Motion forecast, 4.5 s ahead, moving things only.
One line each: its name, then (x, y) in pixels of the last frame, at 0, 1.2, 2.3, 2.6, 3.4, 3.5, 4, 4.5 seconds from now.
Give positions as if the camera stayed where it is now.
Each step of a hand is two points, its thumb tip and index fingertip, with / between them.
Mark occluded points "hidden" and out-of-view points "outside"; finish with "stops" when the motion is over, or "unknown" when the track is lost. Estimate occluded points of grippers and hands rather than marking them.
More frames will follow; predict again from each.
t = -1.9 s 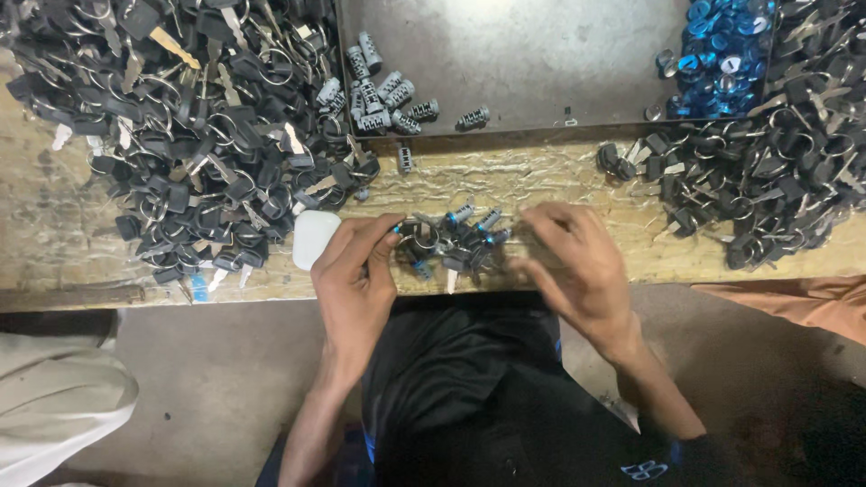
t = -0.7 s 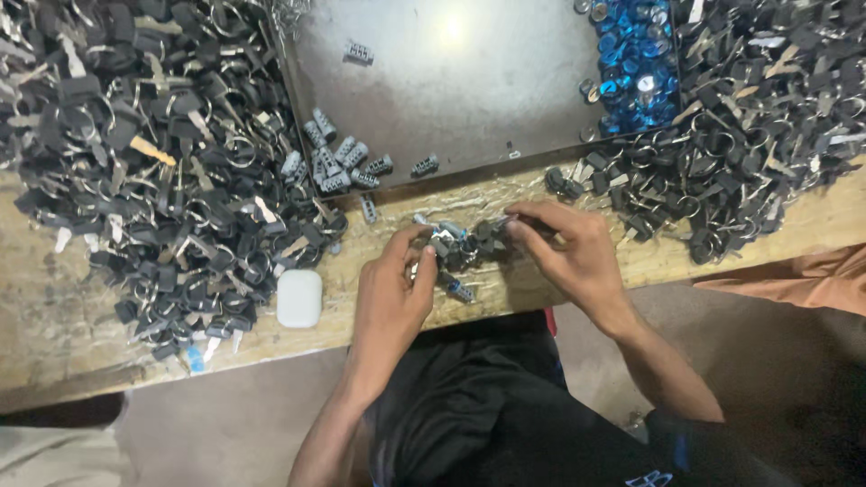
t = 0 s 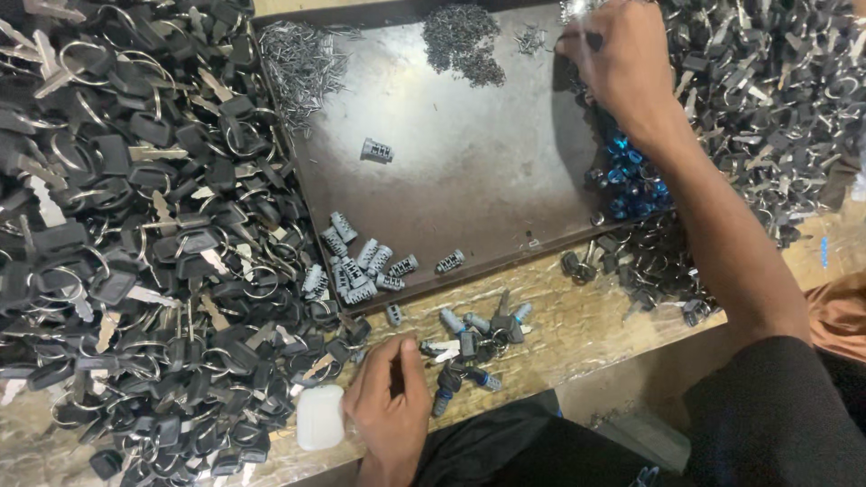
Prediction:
tiny metal lock shutter: hidden hidden hidden hidden (521, 384) (521, 385) (500, 376) hidden
left hand: (408, 342)/(403, 336) (412, 343)/(409, 338) (394, 346)/(392, 341) (386, 338)/(391, 336) (516, 390)/(519, 390) (519, 395)/(519, 396) (503, 393)/(500, 384) (385, 333)/(389, 329)
right hand: (571, 48)/(574, 38) (475, 97)/(462, 76) (488, 109)/(490, 103) (542, 277)/(534, 267) (536, 381)/(519, 373) (536, 382)/(519, 375) (510, 379)/(504, 369) (546, 91)/(547, 83)

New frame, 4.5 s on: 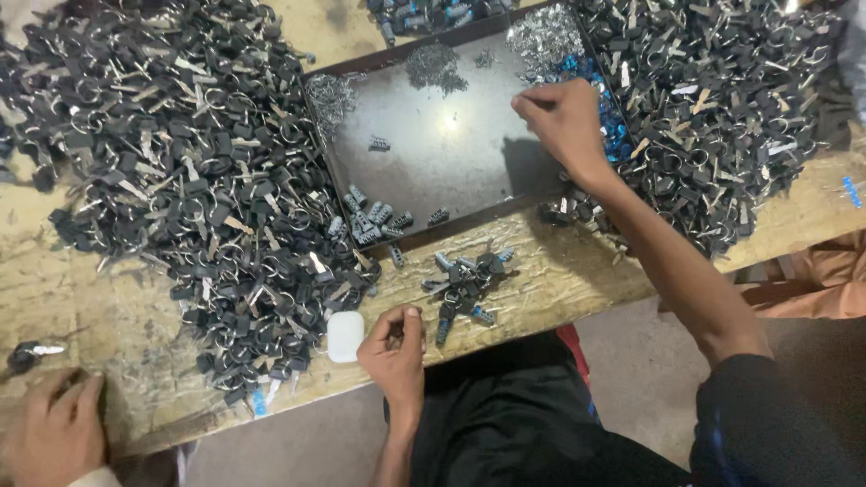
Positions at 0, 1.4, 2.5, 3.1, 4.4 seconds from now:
gray slotted lock cylinder: (379, 143) (379, 143) (379, 143) (423, 146) (475, 319)
tiny metal lock shutter: hidden (478, 311) (463, 318) (422, 338) (470, 323)
left hand: (414, 313)/(418, 312) (469, 315)/(477, 309) (464, 327)/(470, 324) (413, 339)/(426, 340) (465, 326)/(471, 333)
right hand: (512, 101)/(515, 98) (481, 308)/(491, 305) (470, 333)/(465, 313) (444, 151)/(437, 139) (489, 332)/(485, 309)

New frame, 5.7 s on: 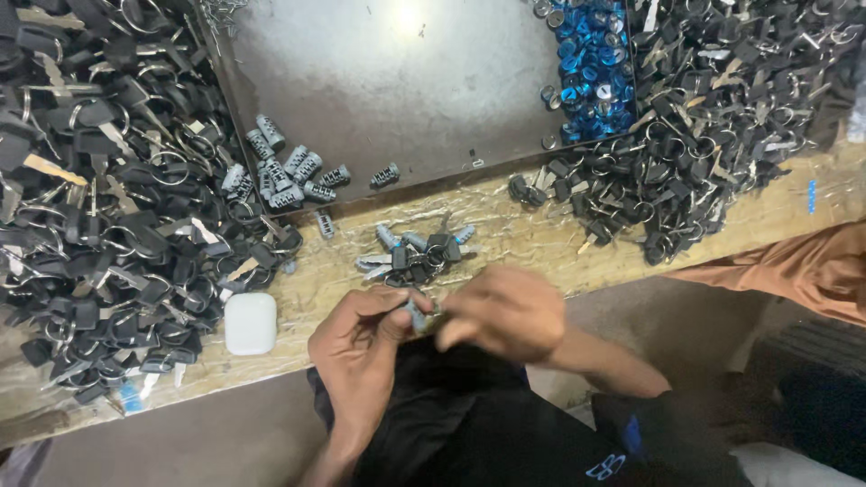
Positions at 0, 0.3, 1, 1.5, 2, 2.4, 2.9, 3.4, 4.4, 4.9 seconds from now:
bunch of black keys with lock cylinders: (419, 256) (419, 256) (419, 256) (419, 256) (419, 256) (419, 256) (419, 256) (401, 274) (412, 270) (423, 274)
gray slotted lock cylinder: (415, 315) (342, 299) (347, 298) (329, 285) (416, 318) (415, 359) (379, 335) (342, 309) (361, 288) (372, 281)
blue round lock cap: hidden hidden (500, 112) (484, 100) (424, 316) (421, 336) (385, 321) (347, 304) (370, 281) (380, 275)
left hand: (407, 310)/(401, 304) (341, 299)/(331, 291) (349, 298)/(341, 288) (327, 282)/(319, 275) (418, 320)/(415, 314) (418, 344)/(410, 334) (431, 359)/(436, 344) (353, 305)/(355, 296) (377, 280)/(376, 265) (381, 280)/(384, 259)
right hand: (449, 305)/(461, 275) (562, 86)/(575, 74) (546, 125)/(537, 103) (498, 106)/(496, 79) (436, 317)/(435, 305) (432, 372)/(423, 336) (421, 366)/(428, 341) (415, 290)/(399, 254) (409, 283)/(414, 262) (419, 266)/(425, 257)

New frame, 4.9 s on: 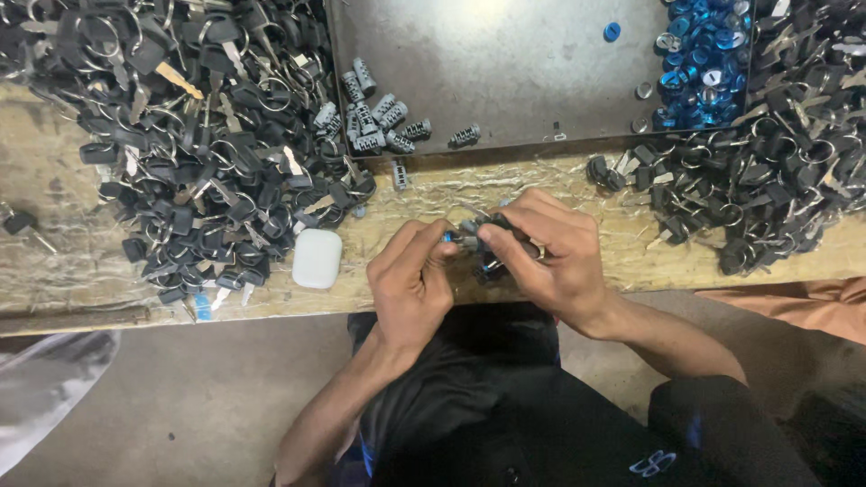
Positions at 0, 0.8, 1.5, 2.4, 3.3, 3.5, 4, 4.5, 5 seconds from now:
bunch of black keys with lock cylinders: (494, 241) (519, 254) (474, 228) (468, 217) stops
gray slotted lock cylinder: (441, 239) (475, 242) (428, 223) (413, 208) stops
blue round lock cap: (448, 237) (495, 246) (437, 216) (426, 205) stops
tiny metal lock shutter: hidden hidden hidden (401, 252) (500, 273) (488, 264) hidden hidden hidden
left hand: (442, 245)/(450, 224) (524, 284)/(518, 234) (459, 224)/(443, 182) (404, 244)/(394, 239) (499, 286)/(501, 274) (488, 276)/(490, 276) (433, 252)/(427, 241) (435, 259)/(434, 253) (418, 244)/(422, 242)
right hand: (485, 236)/(493, 228) (535, 237)/(531, 222) (516, 185)/(512, 174) (675, 14)/outside (516, 279)/(512, 260) (505, 274)/(499, 251) outside outside outside

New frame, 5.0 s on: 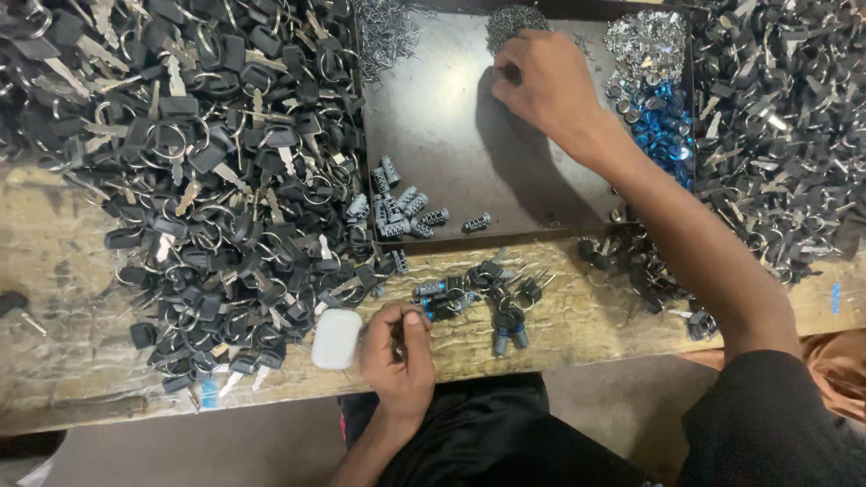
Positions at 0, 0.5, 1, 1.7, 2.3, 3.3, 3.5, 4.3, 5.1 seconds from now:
left hand: (416, 315)/(419, 312) (478, 330)/(482, 331) (484, 335)/(485, 336) (416, 308)/(414, 304) (413, 298)/(414, 297) (401, 288)/(402, 285) (396, 290)/(398, 288) (490, 344)/(498, 341) (479, 345)/(483, 341)
right hand: (494, 83)/(499, 70) (504, 344)/(500, 342) (499, 337)/(494, 335) (451, 69)/(427, 58) (444, 64)/(436, 57) (412, 49)/(410, 38) (419, 61)/(424, 54) (512, 343)/(524, 344) (497, 348)/(501, 336)

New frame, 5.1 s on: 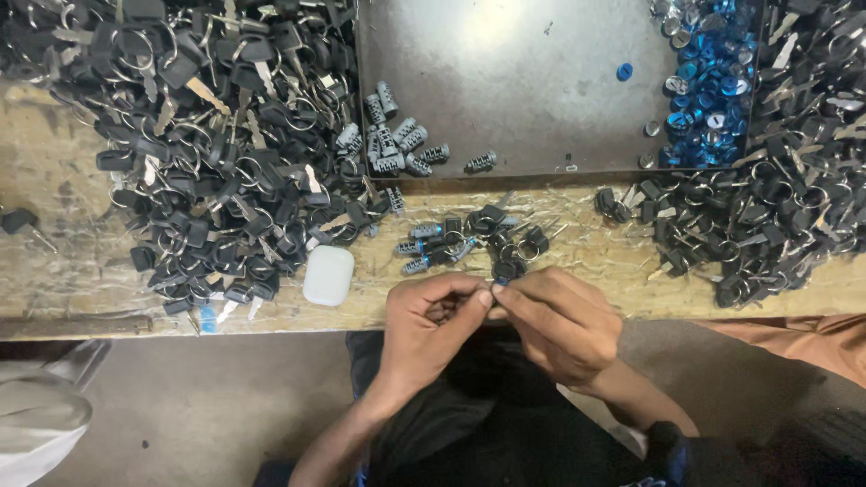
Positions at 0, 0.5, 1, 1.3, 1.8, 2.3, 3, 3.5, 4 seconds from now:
gray slotted lock cylinder: (480, 162) (481, 162) (525, 147) (550, 139) (495, 142) (529, 294) (515, 309) (507, 317) (496, 315)
left hand: (486, 295)/(491, 292) (467, 283)/(475, 288) (474, 291)/(482, 299) (468, 294)/(476, 303) (478, 293)/(487, 301) (479, 291)/(493, 304) (493, 300)/(496, 309) (493, 309)/(484, 307) (502, 323)/(485, 304)
right hand: (503, 299)/(507, 286) (505, 172)/(497, 139) (545, 161)/(534, 125) (570, 157)/(558, 123) (505, 162)/(492, 131) (531, 296)/(537, 273) (522, 303)/(507, 288) (527, 315)/(502, 293) (511, 317)/(493, 291)

